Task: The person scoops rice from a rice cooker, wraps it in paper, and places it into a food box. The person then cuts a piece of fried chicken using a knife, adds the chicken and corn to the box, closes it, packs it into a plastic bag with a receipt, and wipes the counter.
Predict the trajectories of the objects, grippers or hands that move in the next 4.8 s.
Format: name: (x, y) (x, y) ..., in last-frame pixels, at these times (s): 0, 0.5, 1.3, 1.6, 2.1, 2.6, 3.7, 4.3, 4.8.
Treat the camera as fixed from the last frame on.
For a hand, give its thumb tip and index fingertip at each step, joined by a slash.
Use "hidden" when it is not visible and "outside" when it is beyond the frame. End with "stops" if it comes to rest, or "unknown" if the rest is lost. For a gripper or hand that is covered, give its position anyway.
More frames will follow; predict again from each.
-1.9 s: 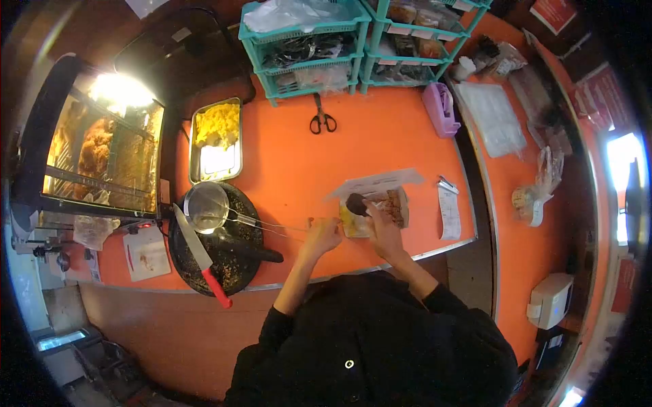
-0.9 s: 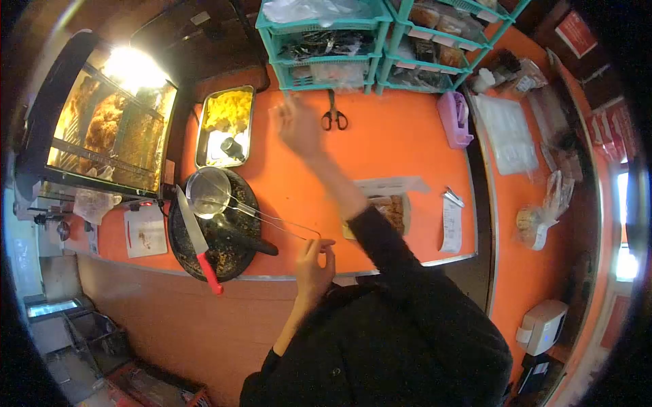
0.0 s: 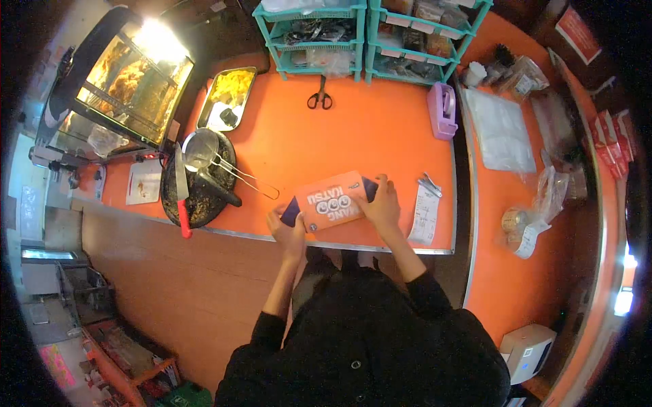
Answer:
orange Mang Katsu food box: (331, 201) (333, 197) (332, 190) (334, 190) (333, 184) (332, 183) (333, 186) (328, 183) (323, 186)
left hand: (301, 213)/(293, 213) (304, 203)/(305, 197) (300, 191)/(295, 183) (297, 188)/(302, 180) (306, 179)/(304, 168) (305, 178)/(304, 175) (316, 158)/(316, 152) (367, 188)/(349, 165) (344, 191)/(322, 164)
right hand: (357, 192)/(379, 183) (366, 200)/(368, 200) (353, 201)/(372, 185) (356, 199)/(376, 183) (355, 196)/(367, 190) (360, 192)/(373, 184) (362, 166)/(363, 163) (449, 121)/(450, 125) (428, 142)/(424, 143)

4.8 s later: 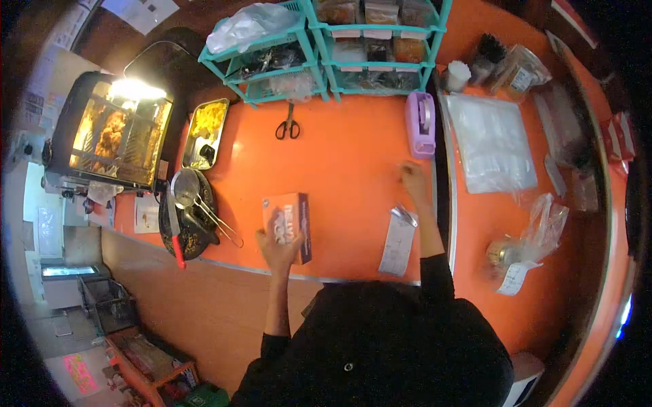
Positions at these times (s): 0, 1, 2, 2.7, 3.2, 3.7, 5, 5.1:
orange Mang Katsu food box: (286, 226) (295, 217) (309, 245) (305, 253) stops
clear plastic carrier bag: hidden hidden (491, 140) (491, 140) (494, 147) (482, 222) (280, 330) (288, 340)
left hand: (301, 233)/(275, 211) (308, 228)/(283, 202) (324, 268)/(301, 240) (312, 279)/(304, 275) (300, 290)/(301, 286) (367, 339)/(375, 313) (276, 347)/(278, 337) (276, 346)/(272, 343)
right hand: (399, 167)/(395, 168) (412, 202)/(412, 198) (502, 156)/(505, 154) (498, 148)/(498, 148) (494, 168)/(498, 169) (510, 210)/(508, 207) (269, 353)/(276, 340) (275, 360)/(283, 347)

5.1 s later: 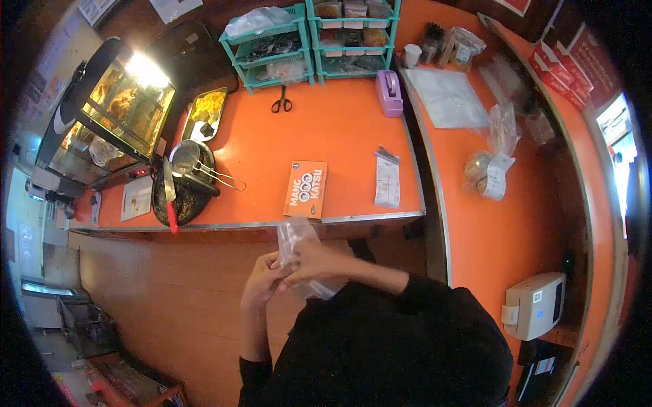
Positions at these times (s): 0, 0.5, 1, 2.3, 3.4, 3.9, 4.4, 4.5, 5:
orange Mang Katsu food box: (306, 189) (306, 189) (306, 189) (306, 189) (306, 189) (306, 189) (302, 182) (298, 179) (256, 115)
clear plastic carrier bag: (303, 254) (287, 226) (278, 230) (311, 138) (310, 139) (298, 123) (292, 113) (286, 110) (293, 140)
thin disposable plastic glove: hidden hidden hidden hidden (247, 15) (261, 88) hidden hidden hidden
left hand: (289, 264)/(284, 263) (263, 246)/(249, 237) (240, 238)/(232, 227) (285, 165)/(272, 134) (289, 157)/(282, 139) (276, 145)/(263, 116) (269, 134)/(254, 105) (262, 135)/(246, 107) (272, 165)/(250, 140)
right hand: (290, 280)/(297, 268) (310, 205)/(316, 191) (306, 208)/(289, 177) (298, 69)/(291, 62) (257, 0)/outside (270, 109)/(270, 109) (321, 193)/(281, 200) (317, 193)/(272, 194) (258, 132)/(254, 100)

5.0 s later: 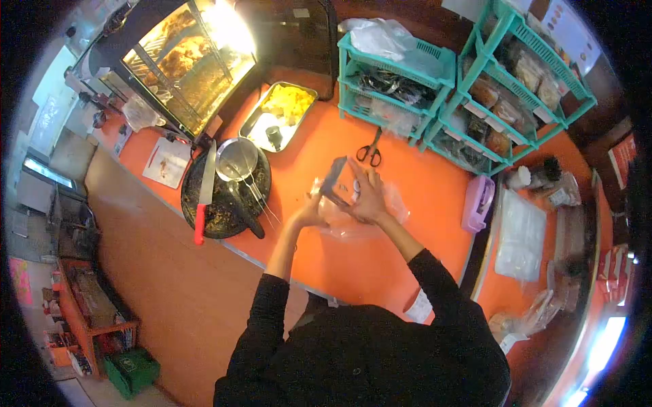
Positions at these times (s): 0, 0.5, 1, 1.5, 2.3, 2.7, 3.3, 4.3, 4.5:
orange Mang Katsu food box: (346, 186) (357, 204) (381, 228) (342, 229) (374, 275) (376, 259) (377, 238) (338, 224) (338, 224)
clear plastic carrier bag: (365, 209) (350, 205) (376, 211) (333, 213) (327, 243) (354, 259) (364, 226) (318, 206) (321, 205)
left hand: (331, 225)/(319, 182) (295, 209)/(318, 189) (355, 158)/(380, 159) (277, 262)/(276, 189) (371, 249)/(376, 234) (365, 229)/(367, 221) (392, 242)/(393, 254) (307, 208)/(317, 198) (321, 211)/(325, 215)
right hand: (339, 204)/(352, 161) (399, 205)/(408, 189) (368, 208)/(371, 170) (348, 219)/(347, 211) (367, 260)/(352, 237) (406, 306)/(429, 279) (381, 244)/(386, 225) (531, 168)/(533, 167) (535, 165)/(539, 162)

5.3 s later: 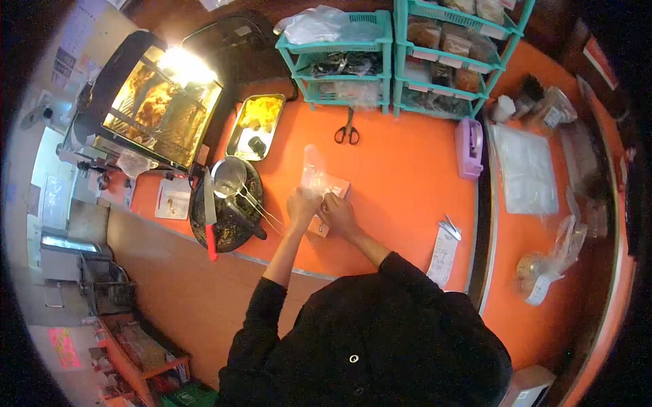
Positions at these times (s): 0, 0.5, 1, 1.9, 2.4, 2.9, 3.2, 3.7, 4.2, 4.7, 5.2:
clear plastic carrier bag: (316, 186) (307, 191) (313, 194) (315, 194) (317, 195) (307, 194) stops
paper receipt: (442, 256) (442, 256) (442, 256) (442, 256) (442, 256) (442, 256) (442, 256) (442, 256) (442, 256) (442, 256) (322, 223)
left hand: (313, 197)/(307, 197) (319, 196)/(315, 194) (318, 198)/(315, 190) (320, 199)/(315, 196) (321, 203)/(315, 196) (320, 204)/(315, 197) (257, 185)/(247, 180) (458, 161)/(462, 168) (467, 179)/(463, 177) (424, 242)/(422, 240) (290, 215)/(287, 216)
right hand: (319, 207)/(326, 204) (322, 194)/(323, 189) (325, 195)/(326, 192) (328, 205)/(327, 198) (339, 197)/(337, 189) (322, 211)/(324, 207) (396, 169)/(396, 166) (481, 169)/(482, 173) (481, 221)/(480, 225) (459, 255)/(462, 258) (340, 243)/(345, 242)

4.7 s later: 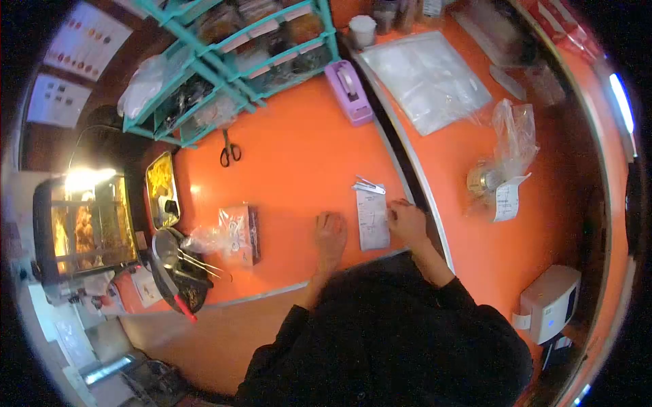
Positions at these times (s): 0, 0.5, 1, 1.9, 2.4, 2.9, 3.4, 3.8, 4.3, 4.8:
orange Mang Katsu food box: (239, 235) (239, 235) (239, 235) (239, 235) (233, 234) (398, 258) (502, 276) (513, 301) (508, 291) (508, 291)
clear plastic carrier bag: (222, 237) (222, 237) (222, 237) (222, 237) (218, 227) (385, 245) (508, 260) (517, 292) (505, 283) (505, 283)
paper receipt: (373, 219) (234, 255) (222, 249) (242, 248) (236, 249) (380, 286) (481, 291) (493, 316) (488, 308) (488, 308)
bagged cup with receipt: (495, 183) (495, 183) (495, 183) (495, 183) (495, 183) (495, 183) (495, 183) (495, 183) (495, 183) (516, 234)
small white printed label: (521, 322) (521, 322) (521, 322) (521, 322) (521, 322) (521, 322) (521, 322) (521, 322) (555, 319) hidden
left hand: (340, 218)/(337, 217) (209, 262)/(209, 263) (202, 257)/(201, 257) (227, 245)/(219, 240) (226, 239)/(228, 240) (345, 264)/(355, 246) (492, 250)/(492, 250) (512, 286)/(510, 277) (494, 193)/(488, 157) (503, 254)/(507, 217)
right hand: (390, 210)/(395, 210) (252, 268)/(256, 264) (235, 266)/(243, 262) (254, 249)/(263, 245) (256, 248)/(252, 235) (421, 259)/(420, 252) (512, 296)/(514, 282) (509, 331)/(509, 331) (557, 315)/(559, 317) (547, 133)/(551, 130)

